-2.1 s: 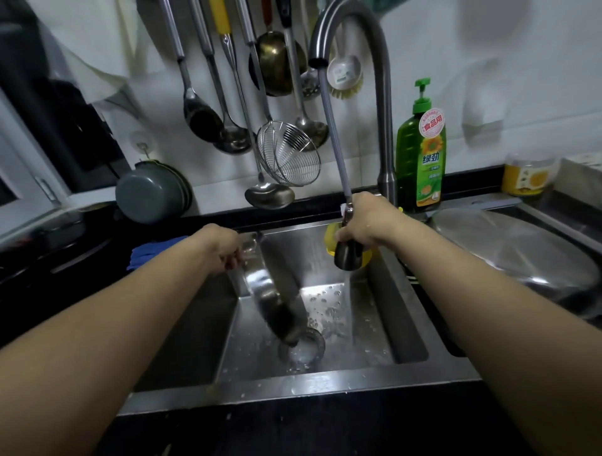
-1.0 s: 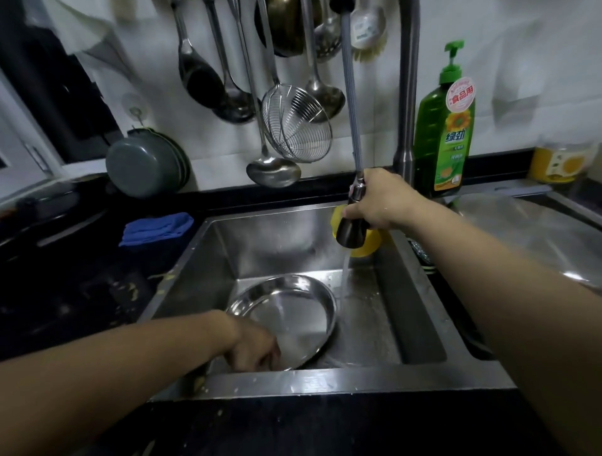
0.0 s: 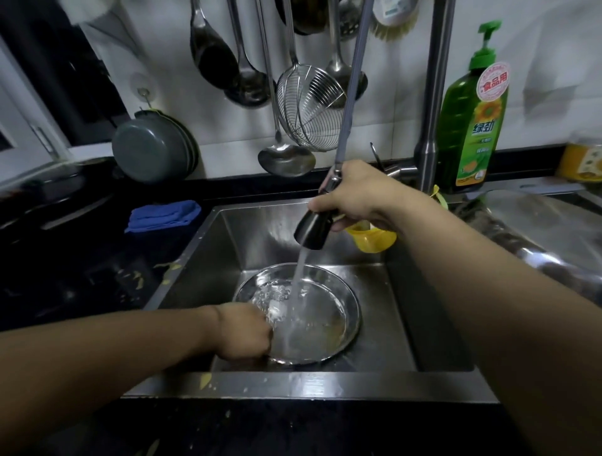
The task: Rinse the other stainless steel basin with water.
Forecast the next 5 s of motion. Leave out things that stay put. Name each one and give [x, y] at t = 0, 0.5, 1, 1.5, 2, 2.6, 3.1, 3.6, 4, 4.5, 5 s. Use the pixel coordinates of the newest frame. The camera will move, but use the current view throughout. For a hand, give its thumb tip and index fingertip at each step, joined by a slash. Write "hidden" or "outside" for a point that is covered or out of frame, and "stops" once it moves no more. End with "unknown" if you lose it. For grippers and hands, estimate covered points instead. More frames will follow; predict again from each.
stainless steel basin: [297, 313] [281, 278] [282, 293] [281, 273] [234, 250] [248, 246] [233, 246] [277, 233] [489, 218] [548, 249] [546, 250]
pull-out faucet spray head: [317, 218] [381, 198] [295, 202] [345, 212] [325, 37] stops
faucet lever handle: [376, 155] [376, 155] [376, 155] [376, 155] [388, 147] stops
left hand: [253, 343]/[244, 342] [260, 226]/[251, 245] [250, 236]/[254, 251] [235, 223]/[238, 225] [226, 182]/[223, 196] [189, 187]/[204, 194] [153, 267]/[170, 251] [208, 281]/[235, 259] [416, 235]/[449, 219] [443, 261]/[461, 261] [338, 302]/[346, 299]
right hand: [309, 207]/[320, 196] [366, 186]/[385, 168] [294, 189]/[304, 178] [344, 214]/[342, 197] [379, 184]/[377, 170] [400, 181]/[391, 173] [411, 228]/[406, 232] [480, 195]/[468, 199] outside outside [582, 242]/[556, 222]

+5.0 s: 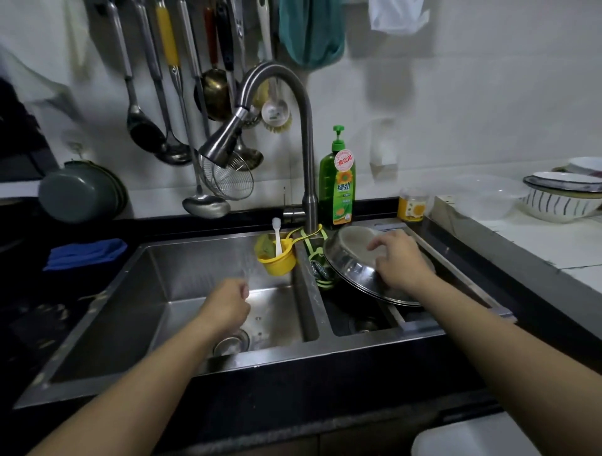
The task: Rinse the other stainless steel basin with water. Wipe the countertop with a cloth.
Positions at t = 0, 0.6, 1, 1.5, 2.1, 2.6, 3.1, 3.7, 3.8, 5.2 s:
blue cloth: [85, 253] [85, 253] [85, 253] [82, 253] [106, 248] [174, 294] [187, 321] [103, 349] [158, 361] [47, 442]
left hand: [240, 309]/[243, 304] [208, 333]/[214, 326] [160, 332]/[182, 306] [100, 248]/[93, 237] [84, 215]/[88, 225] [149, 229]/[168, 248] [133, 353]/[177, 302] [73, 318]/[112, 276] [45, 363]/[86, 338] outside/[21, 402]
right hand: [378, 258]/[367, 247] [353, 289]/[352, 280] [232, 308]/[223, 293] [170, 273]/[157, 268] [168, 270]/[160, 268] [140, 329]/[154, 282] [251, 262]/[248, 215] [110, 236]/[20, 186] [142, 242]/[63, 193] [9, 443]/[43, 379]

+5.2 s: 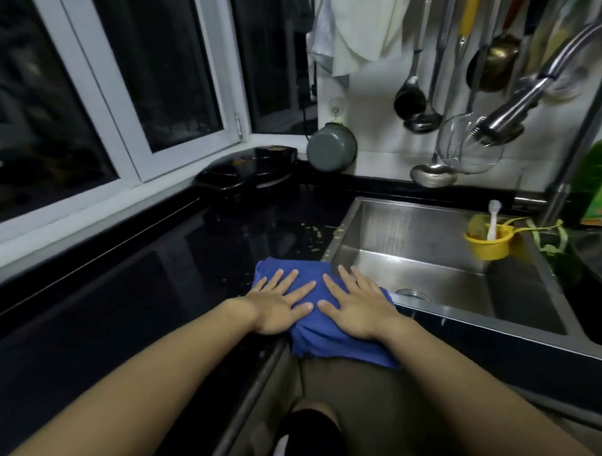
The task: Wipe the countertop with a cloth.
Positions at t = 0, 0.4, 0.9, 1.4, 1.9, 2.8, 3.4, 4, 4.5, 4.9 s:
blue cloth: [320, 310] [219, 362] [268, 303] [316, 213] [356, 214] [217, 259] [355, 326] [437, 349] [437, 346] [383, 215]
left hand: [310, 305]/[312, 280] [206, 382]/[207, 342] [263, 284]/[261, 264] [322, 201]/[318, 193] [376, 204]/[377, 195] [212, 255]/[205, 240] [374, 310]/[359, 279] [384, 340]/[369, 343] [342, 334]/[347, 334] [256, 129]/[261, 120]
right hand: [318, 300]/[324, 272] [225, 356]/[231, 316] [289, 274]/[314, 259] [338, 196]/[352, 197] [387, 203]/[400, 202] [225, 259]/[232, 240] [380, 322]/[394, 289] [552, 393]/[517, 413] [544, 360]/[541, 356] [494, 102]/[489, 98]

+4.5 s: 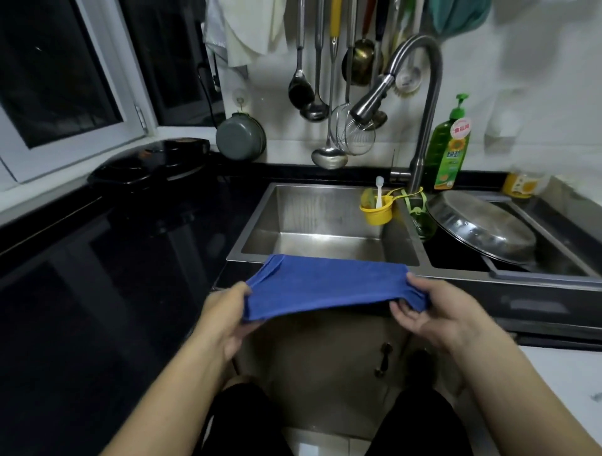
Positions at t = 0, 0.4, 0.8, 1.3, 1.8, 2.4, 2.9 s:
blue cloth: [329, 285] [271, 181] [127, 123] [153, 268] [160, 249] [190, 227] [222, 207]
left hand: [254, 291]/[259, 290] [145, 108]/[148, 99] outside [51, 330]/[72, 316] [100, 262]/[73, 269] [178, 192]/[183, 207] [244, 202]/[240, 193]
right hand: [398, 279]/[398, 277] [340, 87]/[334, 83] [217, 105]/[209, 101] [231, 249]/[229, 252] [211, 226]/[211, 219] [252, 212]/[250, 208] [277, 199]/[276, 201]

